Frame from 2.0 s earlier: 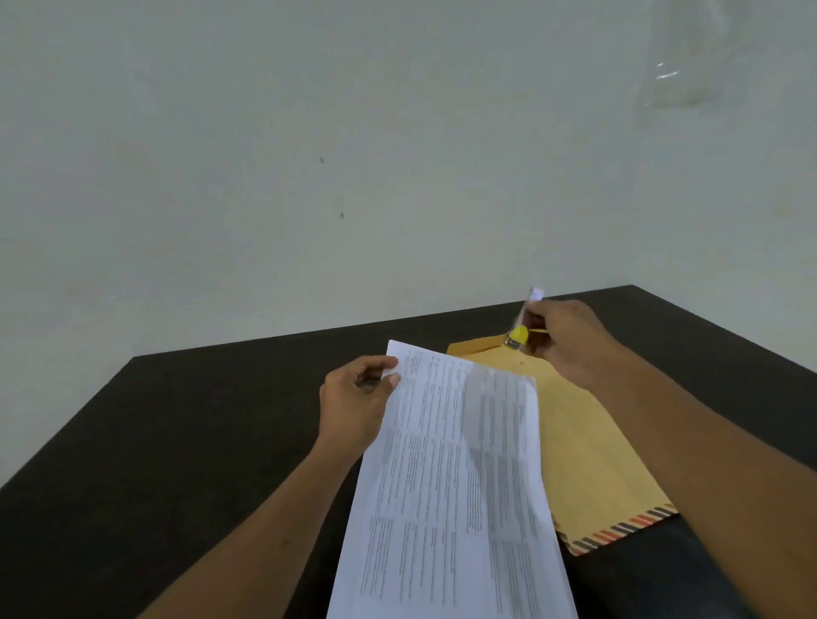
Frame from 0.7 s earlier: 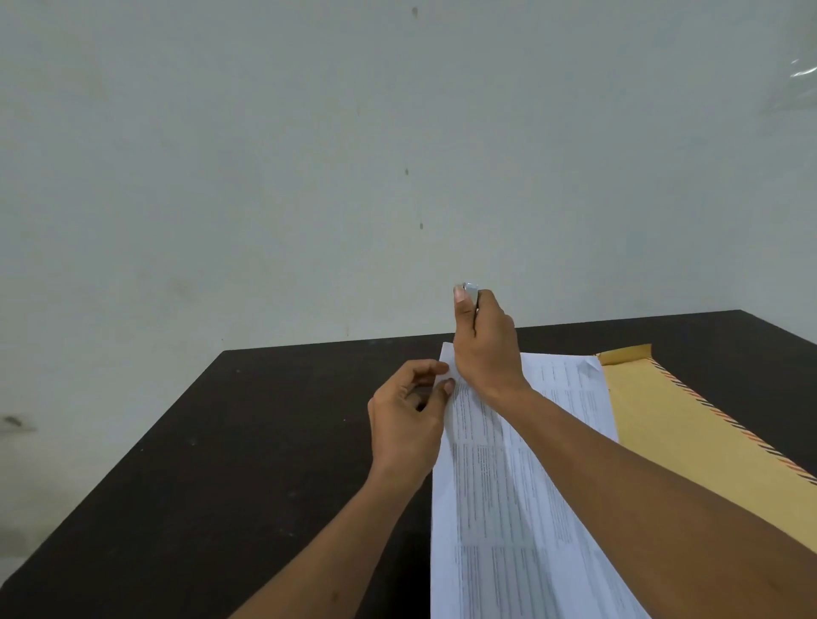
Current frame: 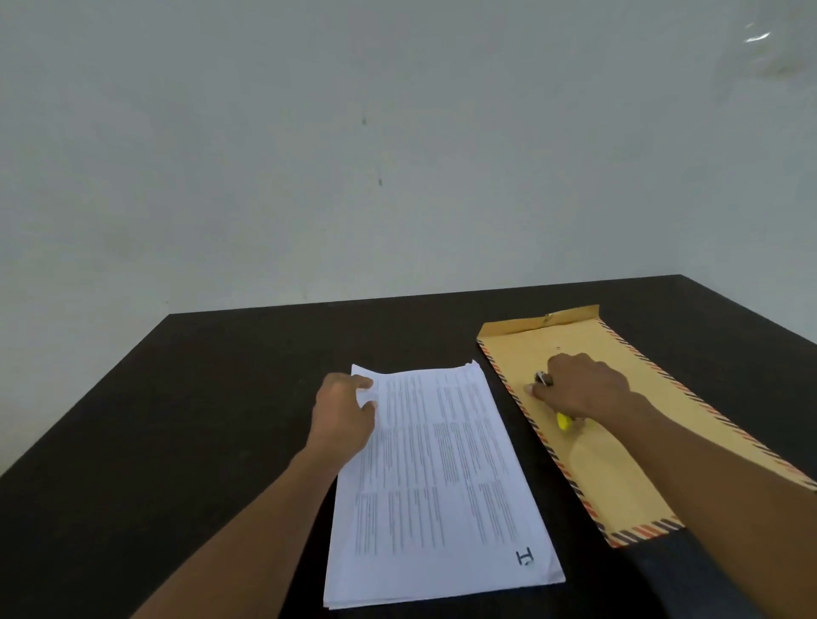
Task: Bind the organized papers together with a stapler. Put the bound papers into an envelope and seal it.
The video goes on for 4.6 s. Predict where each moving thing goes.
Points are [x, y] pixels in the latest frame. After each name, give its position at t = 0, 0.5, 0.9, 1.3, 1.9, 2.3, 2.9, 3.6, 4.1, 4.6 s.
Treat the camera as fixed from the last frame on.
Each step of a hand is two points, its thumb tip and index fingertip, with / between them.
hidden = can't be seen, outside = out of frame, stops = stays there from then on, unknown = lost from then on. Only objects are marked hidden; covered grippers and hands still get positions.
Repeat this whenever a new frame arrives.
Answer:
small yellow and grey stapler: [554, 400] [560, 406] [565, 412] [557, 412] [544, 413] [537, 413] [535, 403] [412, 343] [420, 343] [420, 343]
stack of printed white papers: [430, 470] [433, 467] [422, 446] [412, 461] [415, 445] stops
brown envelope with striped border: [613, 415] [613, 415] [613, 415] [613, 415] [621, 408] [622, 415] [613, 408] [613, 408] [639, 389] [598, 371]
left hand: [369, 398]/[362, 377] [354, 398]/[363, 381] [336, 378]/[345, 363] [363, 401]/[354, 380] [449, 414]/[432, 390] [445, 412]/[429, 388] [444, 413]/[429, 389] [440, 414]/[421, 387] [489, 371]/[478, 349] [558, 382]/[541, 384]
right hand: [526, 384]/[555, 383] [484, 390]/[508, 401] [473, 401]/[479, 385] [488, 377]/[496, 372] [529, 415]/[548, 384] [520, 410]/[546, 382] [521, 396]/[539, 390] [417, 343]/[406, 333] [532, 388]/[541, 384] [609, 412]/[604, 408]

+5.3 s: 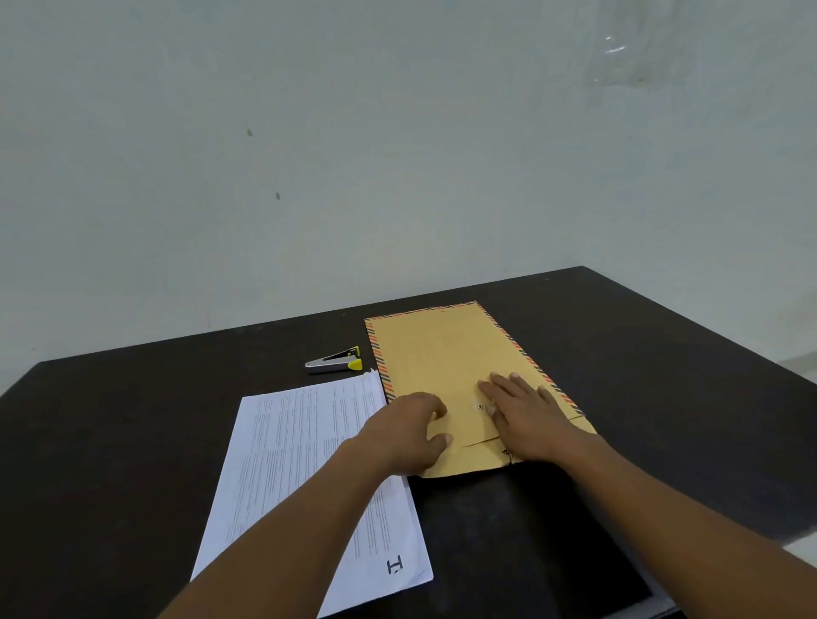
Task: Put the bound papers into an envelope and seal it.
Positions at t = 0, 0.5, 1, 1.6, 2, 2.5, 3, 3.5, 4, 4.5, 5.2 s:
stack of printed white papers: [314, 480] [314, 480] [312, 499] [304, 476] [292, 340] [479, 333] [536, 368] [652, 386] [702, 442] [667, 399] [584, 416]
brown envelope with striped border: [457, 376] [458, 387] [444, 425] [444, 425] [444, 425] [444, 425] [461, 395] [484, 366] [498, 373] [499, 374] [507, 360]
left hand: [451, 435]/[446, 408] [428, 418]/[419, 399] [245, 481]/[229, 493] [264, 463]/[267, 447] [261, 355]/[261, 336] [403, 356]/[388, 330] [457, 458]/[477, 446] [466, 409]/[487, 413] [496, 431]/[490, 376] [523, 450]/[511, 386] [523, 444]/[526, 388]
right hand: [488, 406]/[480, 380] [471, 387]/[470, 372] [374, 465]/[377, 449] [370, 399]/[353, 398] [402, 336]/[397, 329] [554, 340]/[531, 319] [613, 359]/[591, 342] [769, 397]/[728, 382] outside [768, 401]/[749, 388] [643, 432]/[630, 420]

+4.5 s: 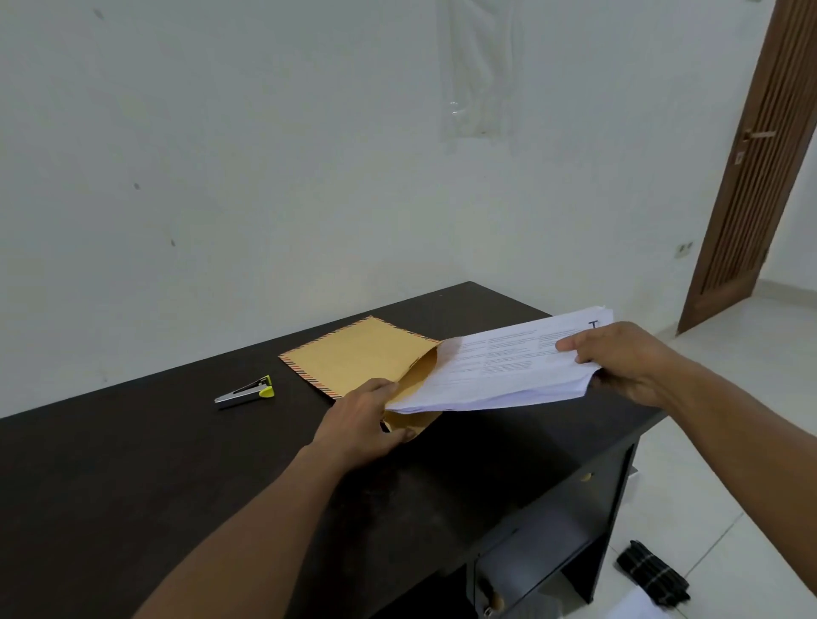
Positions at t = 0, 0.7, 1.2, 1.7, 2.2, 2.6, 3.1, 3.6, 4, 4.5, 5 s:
stack of printed white papers: [504, 368] [450, 393] [409, 401] hidden hidden hidden hidden hidden hidden hidden hidden
brown envelope with striped border: [366, 362] [368, 350] [367, 352] [341, 368] [374, 366] [382, 369] [429, 404] [448, 423] [394, 501] [399, 500] [385, 505]
left hand: [414, 433]/[403, 384] [413, 427]/[412, 382] [408, 440]/[400, 381] [384, 459]/[374, 419] [339, 431]/[339, 406] [333, 439]/[336, 428] [323, 436]/[331, 420] [355, 454]/[336, 410] [336, 429]/[324, 426] [332, 435]/[333, 434] [332, 436]/[335, 426]
right hand: [567, 357]/[558, 351] [497, 397]/[487, 390] [427, 385]/[423, 383] [410, 404]/[409, 386] [405, 418]/[407, 417] [395, 429]/[397, 414] [393, 439]/[387, 445] [388, 440]/[386, 427] [384, 419]/[376, 425] [359, 408]/[361, 416] [379, 405]/[362, 403]

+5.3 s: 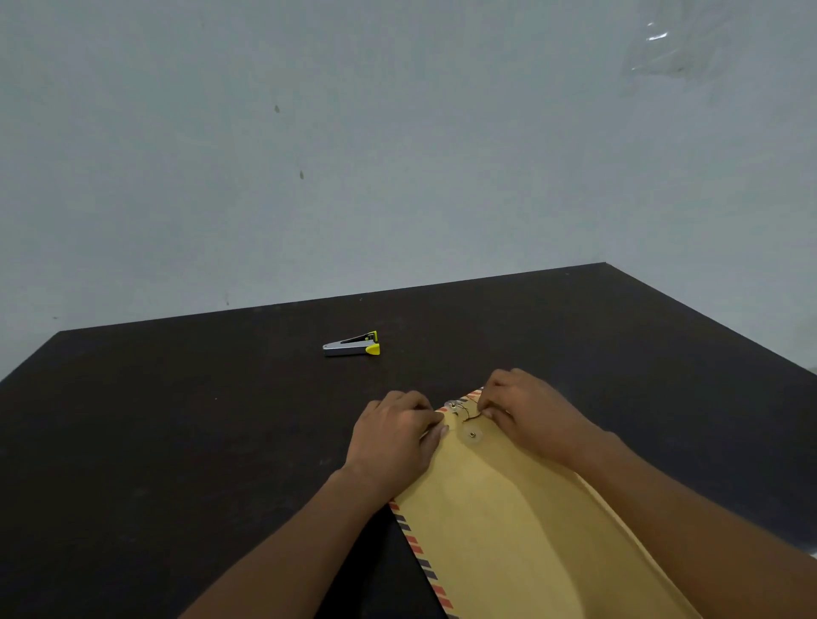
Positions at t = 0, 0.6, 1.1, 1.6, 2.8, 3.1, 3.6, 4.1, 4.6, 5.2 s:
brown envelope with striped border: [536, 542] [539, 547] [537, 545] [542, 549] [548, 554] [551, 558] [524, 552] [527, 538] [532, 528] [533, 532]
left hand: [446, 420]/[444, 407] [446, 421]/[443, 409] [446, 421]/[443, 409] [444, 421]/[442, 410] [449, 437]/[455, 413] [447, 439]/[456, 419] [433, 435]/[439, 421] [421, 446]/[426, 436] [423, 441]/[429, 433] [429, 434]/[429, 429]
right hand: [483, 406]/[475, 409] [487, 423]/[476, 406] [486, 404]/[485, 413] [498, 425]/[513, 440] [513, 426]/[504, 425] [532, 443]/[508, 439] [472, 456]/[473, 468] [443, 410]/[441, 420] [439, 407]/[434, 405] [472, 401]/[470, 402]

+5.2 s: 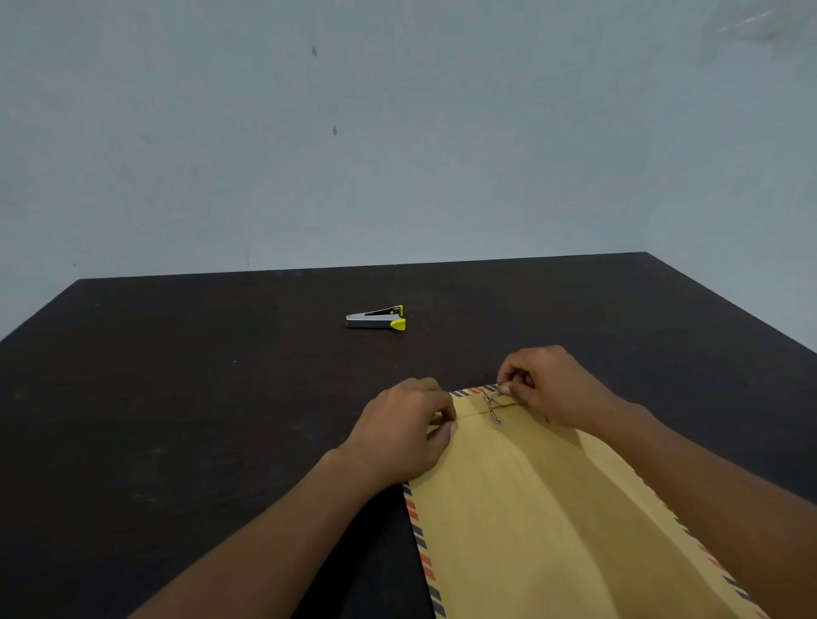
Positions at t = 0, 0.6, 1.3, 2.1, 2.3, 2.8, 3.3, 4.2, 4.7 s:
brown envelope with striped border: [562, 530] [556, 553] [555, 544] [564, 536] [564, 536] [567, 546] [570, 557] [571, 556] [567, 543]
left hand: [457, 418]/[457, 413] [457, 421]/[474, 401] [453, 423]/[454, 415] [458, 422]/[459, 407] [458, 421]/[463, 402] [457, 423]/[482, 396] [455, 419]/[482, 396] [457, 424]/[476, 391] [449, 425]/[446, 425]
right hand: [502, 387]/[500, 388] [527, 433]/[511, 430] [475, 414]/[473, 426] [485, 374]/[480, 379] [496, 374]/[491, 380] [543, 411]/[535, 417] [514, 444]/[502, 442] [500, 444]/[491, 444] [462, 395]/[458, 402]

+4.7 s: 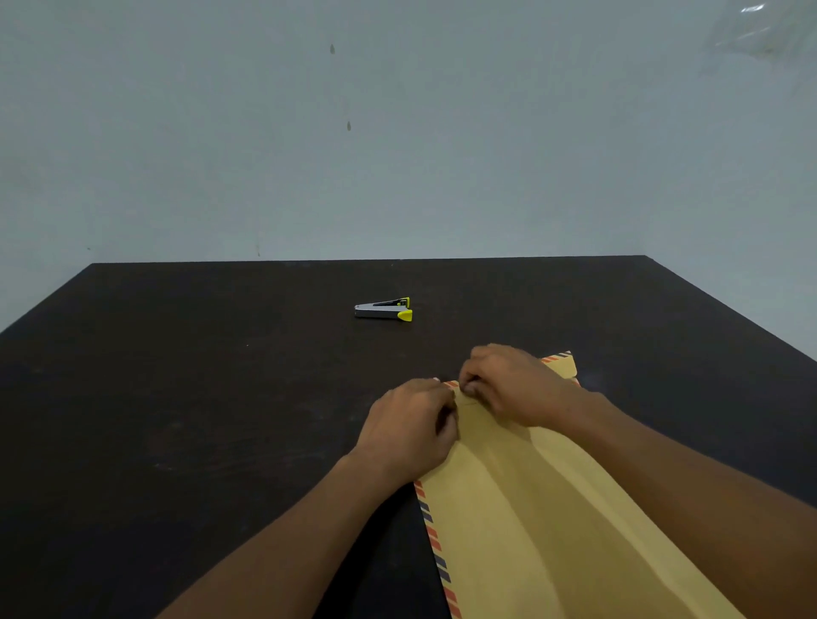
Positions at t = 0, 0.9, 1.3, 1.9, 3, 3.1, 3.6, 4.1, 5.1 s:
left hand: [454, 409]/[452, 409] [461, 411]/[473, 391] [462, 412]/[490, 388] [459, 413]/[464, 395] [460, 418]/[478, 381] [462, 417]/[480, 382] [463, 419]/[482, 382] [466, 416]/[484, 381] [463, 417]/[493, 391]
right hand: [468, 382]/[463, 389] [505, 377]/[504, 378] [527, 391]/[526, 397] [495, 429]/[493, 439] [472, 379]/[474, 375] [473, 380]/[476, 374] [506, 381]/[504, 380] [513, 423]/[512, 422] [537, 414]/[538, 424]

